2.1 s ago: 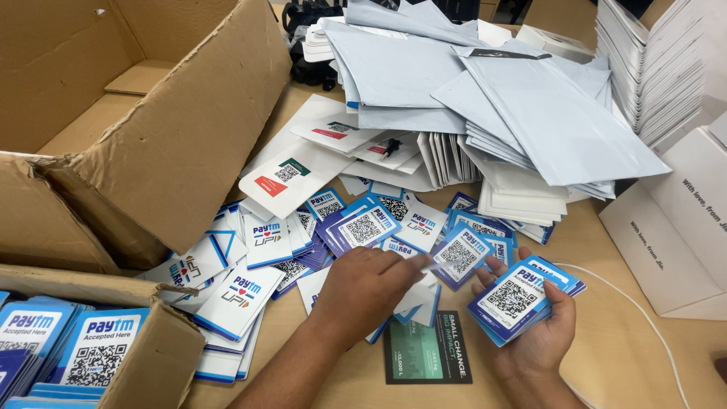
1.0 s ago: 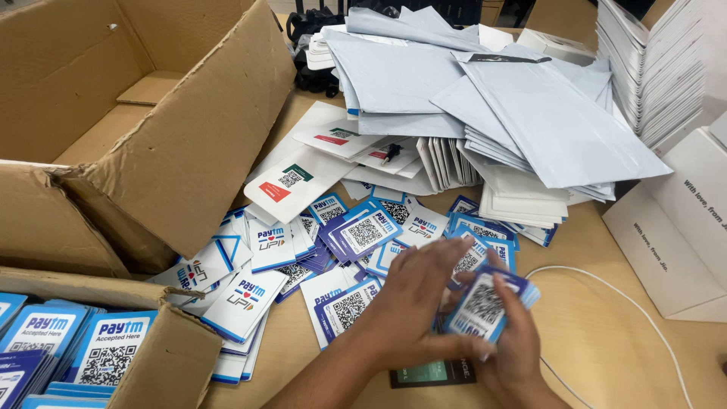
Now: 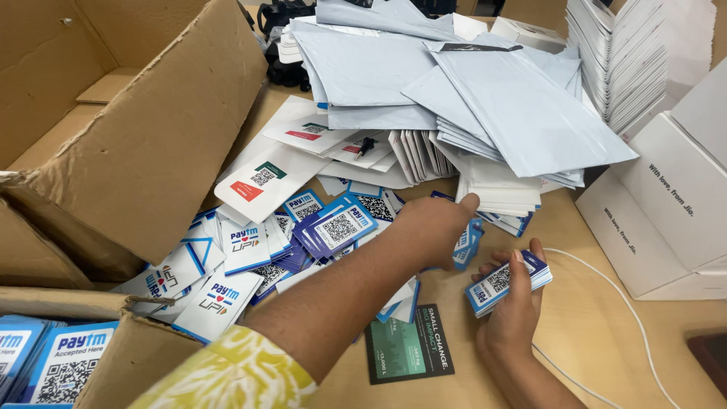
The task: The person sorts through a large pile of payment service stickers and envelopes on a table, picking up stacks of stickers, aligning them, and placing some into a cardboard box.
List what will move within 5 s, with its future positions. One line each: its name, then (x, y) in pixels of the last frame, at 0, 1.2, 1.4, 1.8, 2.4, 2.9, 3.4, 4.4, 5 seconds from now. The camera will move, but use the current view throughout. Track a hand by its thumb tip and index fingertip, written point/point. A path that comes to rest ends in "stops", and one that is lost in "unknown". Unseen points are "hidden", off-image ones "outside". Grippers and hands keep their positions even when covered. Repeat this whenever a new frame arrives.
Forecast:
stack of blue Paytm QR stickers: (508, 283) (388, 310) (390, 314) (384, 320) (389, 279) (384, 291) (381, 286) (377, 284) (122, 240)
small bunch of blue Paytm QR stickers: (467, 242) (381, 292) (386, 299) hidden hidden hidden hidden hidden hidden
left hand: (447, 270)/(462, 211) (380, 293)/(360, 266) (389, 303)/(370, 218) (369, 384)/(406, 240) (394, 349)/(389, 210) (393, 343)/(405, 256) (390, 317)/(394, 258) (382, 327)/(389, 242) (159, 283)/(149, 196)
right hand: (518, 257)/(532, 240) (417, 271)/(389, 263) (418, 271)/(389, 264) (397, 297)/(378, 290) (368, 311)/(419, 234) (361, 316)/(434, 234) (359, 324)/(426, 220) (362, 320)/(421, 215) (189, 385)/(205, 264)

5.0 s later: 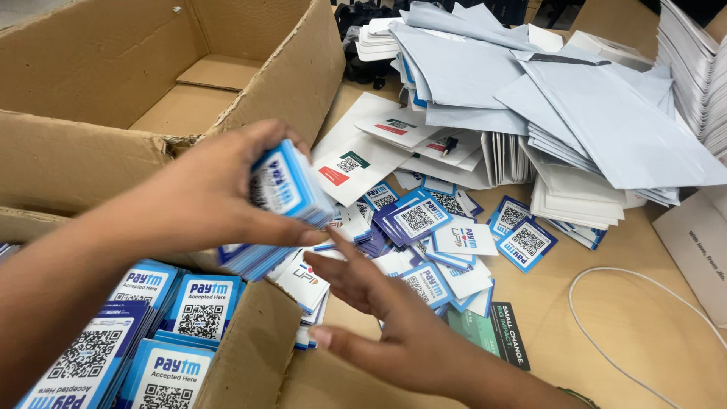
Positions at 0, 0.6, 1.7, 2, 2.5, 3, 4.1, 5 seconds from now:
stack of blue Paytm QR stickers: (278, 204) (8, 291) hidden hidden hidden hidden hidden hidden
stack of purple and blue Paytm QR stickers: (413, 218) (413, 218) (421, 214) (419, 211) (428, 221) (510, 237) (548, 269) (538, 284)
white Paytm UPI stickers: (465, 239) (465, 239) (465, 239) (465, 247) (465, 258) hidden (460, 294) (495, 235)
left hand: (310, 245)/(295, 170) (79, 299)/(75, 241) (426, 242)/(416, 185) (429, 236)/(403, 199) (432, 240)/(419, 200) (504, 242)/(503, 189) (436, 340)/(481, 261) (497, 272)/(484, 203)
right hand: (330, 335)/(340, 234) (302, 394)/(252, 347) (467, 279)/(489, 240) (470, 279)/(492, 239) (491, 275)/(490, 241) (555, 272)/(514, 225) (563, 257)/(535, 236) (521, 274)/(517, 254)

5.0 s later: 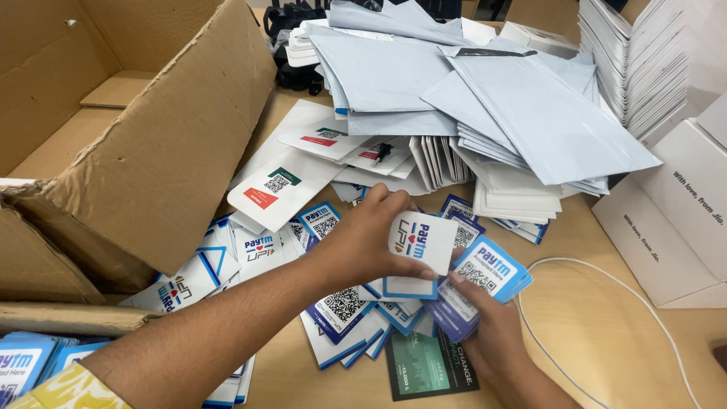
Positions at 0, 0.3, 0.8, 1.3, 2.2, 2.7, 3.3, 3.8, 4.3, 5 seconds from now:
stack of purple and blue Paytm QR stickers: (477, 286) (470, 309) (470, 294) (471, 289) (462, 292) (448, 300) (474, 274) (468, 278) stops
white Paytm UPI stickers: (420, 245) (435, 267) (399, 199) (402, 269) (460, 287) hidden hidden hidden hidden hidden
small bunch of white Paytm UPI stickers: hidden hidden (381, 263) hidden hidden hidden (392, 256) (393, 259) (392, 281) (388, 279)
Paytm Accepted Here QR sticker: (342, 307) (342, 307) (342, 307) (342, 307) (342, 307) (342, 307) (342, 307) (342, 307) (332, 318) (347, 333)
left hand: (428, 283)/(411, 210) (438, 303)/(429, 229) (397, 224)/(402, 169) (391, 274)/(423, 190) (444, 351)/(437, 308) (427, 355)/(480, 242) (397, 304)/(368, 224) (395, 311)/(363, 253) (357, 332)/(423, 257) (363, 319)/(394, 243)
right hand: (458, 279)/(454, 256) (475, 296)/(446, 277) (447, 287)/(441, 266) (453, 280)/(446, 267) (478, 262)/(442, 257) (448, 293)/(424, 279) (472, 271)/(455, 255) (464, 271)/(441, 266) stops

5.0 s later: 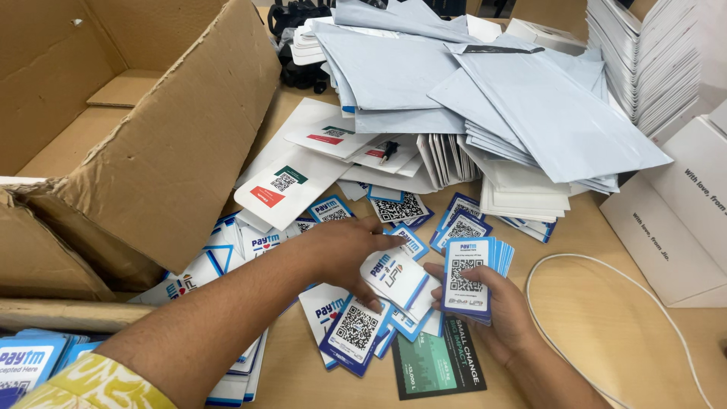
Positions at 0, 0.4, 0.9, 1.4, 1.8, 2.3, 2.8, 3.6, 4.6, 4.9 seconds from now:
stack of purple and blue Paytm QR stickers: (473, 277) (479, 271) (473, 279) (485, 270) (486, 273) (484, 284) (486, 284) (483, 284) (480, 278) (485, 284)
small bunch of white Paytm UPI stickers: (394, 276) (404, 267) (425, 223) (426, 249) (425, 242) (470, 283) (449, 260) (433, 240) (438, 217) (454, 248)
Paytm Accepted Here QR sticker: (357, 329) (372, 327) stops
left hand: (369, 316)/(400, 240) (383, 299)/(389, 231) (425, 238)/(389, 209) (425, 257)/(423, 220) (417, 251)/(424, 238) (442, 302)/(455, 297) (451, 308)/(428, 245) (424, 260)/(408, 234) (424, 226)/(423, 206) (426, 277)/(448, 266)
right hand: (469, 271)/(444, 262) (475, 260)/(449, 256) (484, 255)/(453, 254) (469, 265)/(458, 256) (503, 245)/(462, 237) (494, 266)/(464, 253) (477, 269)/(460, 248) (470, 272)/(457, 256) (471, 267)/(461, 253) (503, 261)/(474, 247)

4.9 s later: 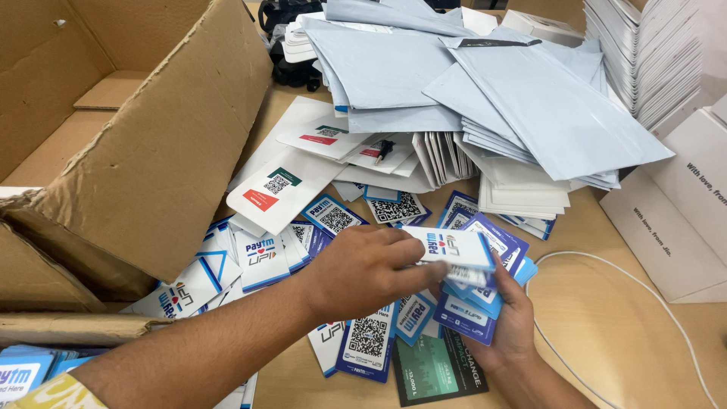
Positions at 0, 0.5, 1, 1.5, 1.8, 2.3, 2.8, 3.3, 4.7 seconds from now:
stack of purple and blue Paytm QR stickers: (482, 284) (485, 278) (492, 278) (494, 278) (477, 286) (472, 286) (471, 286) stops
small bunch of white Paytm UPI stickers: (449, 250) (440, 246) (426, 240) (413, 221) (412, 259) (426, 274) (426, 250) (430, 214) (418, 265)
left hand: (421, 280)/(443, 268) (398, 259)/(419, 254) (397, 234)/(402, 230) (398, 236)/(402, 176) (408, 254)/(421, 231) (415, 314)/(443, 244) (412, 256)/(412, 227) (403, 225)/(409, 214) (421, 268)/(397, 207)
right hand: (500, 261)/(471, 247) (484, 263)/(464, 249) (495, 261)/(474, 252) (494, 262)/(477, 249) (473, 270)/(454, 260) (476, 267)/(455, 258) (477, 263)/(450, 262) (460, 276)/(443, 265) (463, 270)/(449, 259)

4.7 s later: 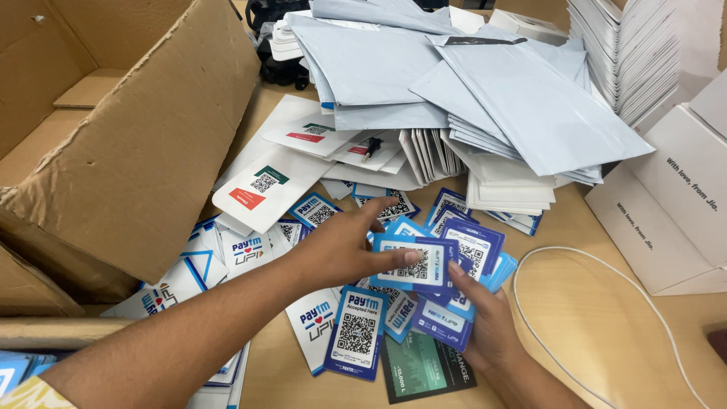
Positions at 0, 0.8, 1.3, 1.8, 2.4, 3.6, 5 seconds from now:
stack of purple and blue Paytm QR stickers: (457, 282) (443, 287) (444, 291) (439, 300) (441, 310) (371, 326) outside
left hand: (411, 265)/(387, 205) (388, 254)/(436, 253) (439, 366)/(474, 224) (406, 351)/(470, 231) (414, 393)/(484, 269) (340, 394)/(458, 276) outside
right hand: (453, 267)/(439, 257) (459, 262)/(428, 267) (440, 290)/(425, 270) (464, 291)/(429, 273) (438, 317)/(424, 288) (383, 288)/(359, 271) outside

